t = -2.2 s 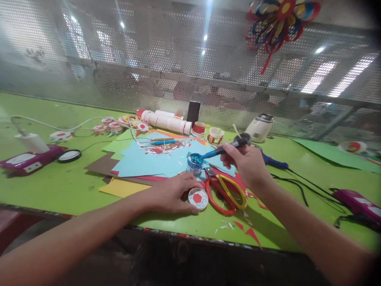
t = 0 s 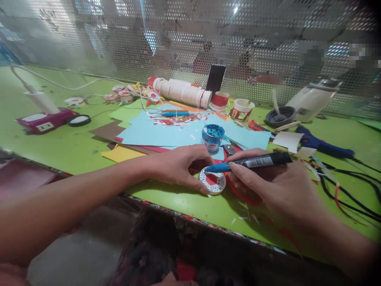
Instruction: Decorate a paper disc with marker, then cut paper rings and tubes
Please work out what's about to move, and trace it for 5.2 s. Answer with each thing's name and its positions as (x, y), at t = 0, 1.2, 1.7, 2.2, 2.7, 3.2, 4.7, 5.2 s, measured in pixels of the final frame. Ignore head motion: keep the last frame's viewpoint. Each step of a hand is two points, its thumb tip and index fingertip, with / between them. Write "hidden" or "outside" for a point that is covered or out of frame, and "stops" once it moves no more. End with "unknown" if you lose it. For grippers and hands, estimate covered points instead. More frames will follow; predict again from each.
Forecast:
black and blue marker: (249, 163) (245, 164) (252, 162) (250, 163) (247, 163) (247, 170) (250, 168) (250, 172)

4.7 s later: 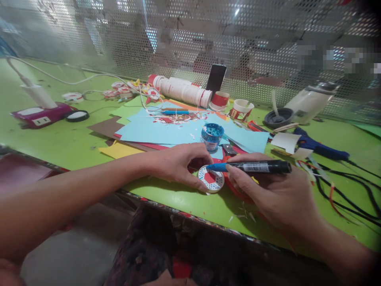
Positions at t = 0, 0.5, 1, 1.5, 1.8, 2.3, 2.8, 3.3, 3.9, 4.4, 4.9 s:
black and blue marker: (248, 167) (248, 171) (252, 167) (250, 167) (248, 173) (262, 170) (258, 169) (249, 168) (246, 170) (245, 174) (258, 172)
right hand: (228, 169)/(228, 165) (228, 173)/(228, 168) (230, 169)/(232, 165) (231, 170)/(230, 166) (228, 174)/(227, 169) (237, 168)/(238, 166) (233, 169)/(236, 168) (227, 170)/(228, 168) (225, 171)/(224, 169) (225, 175)/(222, 171) (234, 170)/(235, 168)

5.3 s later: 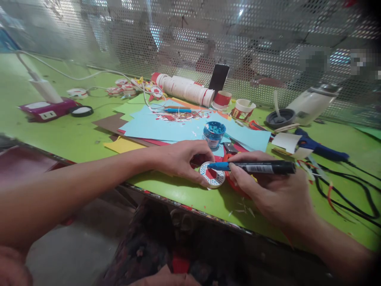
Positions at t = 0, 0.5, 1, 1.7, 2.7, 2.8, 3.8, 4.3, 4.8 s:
black and blue marker: (251, 167) (249, 167) (245, 173) (252, 164) (264, 161) (268, 161) (252, 164) (251, 169) (250, 171)
right hand: (231, 168)/(229, 166) (228, 168)/(227, 167) (226, 175)/(224, 168) (231, 166)/(229, 164) (238, 162)/(241, 160) (240, 161)/(243, 160) (230, 166)/(232, 164) (230, 169)/(229, 168) (228, 170)/(230, 171)

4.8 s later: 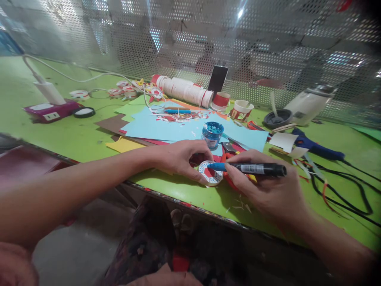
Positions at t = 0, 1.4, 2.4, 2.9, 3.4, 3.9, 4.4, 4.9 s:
white paper disc with red hexagon: (210, 172) (210, 173) (210, 172) (210, 173) (210, 168) (210, 170) (211, 160) (234, 149)
black and blue marker: (246, 168) (246, 166) (246, 169) (274, 152) (270, 145) (265, 143) (271, 139) (277, 134)
left hand: (209, 185)/(213, 166) (208, 187)/(213, 168) (209, 186)/(213, 167) (208, 186)/(211, 165) (210, 182)/(210, 160) (208, 189)/(218, 163) (211, 174)/(218, 157) (236, 168)/(241, 137)
right hand: (225, 168)/(227, 169) (226, 167)/(226, 168) (227, 172)/(225, 168) (249, 149)/(247, 149) (251, 146)/(247, 134) (250, 143)/(244, 131) (259, 136)/(249, 126) (267, 130)/(256, 121)

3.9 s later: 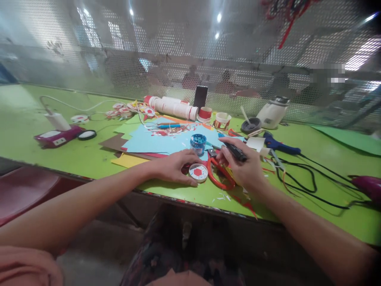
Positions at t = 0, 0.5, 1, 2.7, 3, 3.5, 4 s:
white paper disc with red hexagon: (198, 172) (197, 164) (212, 154) (205, 165) (205, 165) (206, 169) (206, 169)
black and blue marker: (232, 148) (234, 144) (238, 141) hidden (244, 109) (223, 123) (209, 137)
left hand: (197, 187)/(204, 167) (198, 175)/(203, 161) (213, 168)/(217, 145) (213, 175)/(209, 163) (213, 175)/(208, 164) (213, 178)/(211, 166) (211, 179)/(210, 167)
right hand: (222, 149)/(218, 141) (227, 143)/(222, 137) (232, 139)/(226, 133) unknown

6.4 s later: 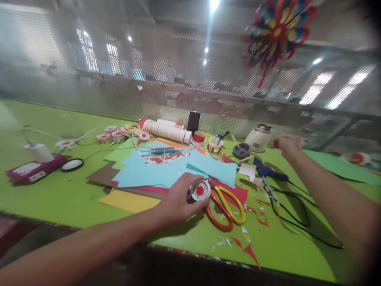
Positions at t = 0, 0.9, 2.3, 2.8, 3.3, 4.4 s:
white paper disc with red hexagon: (200, 191) (206, 178) (202, 183) (185, 200) stops
left hand: (207, 202)/(205, 183) (211, 189)/(211, 163) (208, 193)/(202, 179) (188, 215)/(189, 193) (188, 214)/(187, 190) (191, 212)/(188, 186)
right hand: (273, 124)/(275, 122) (215, 176)/(212, 182) (223, 173)/(220, 166) (217, 174)/(218, 167) (221, 174)/(217, 169) (222, 176)/(217, 172)

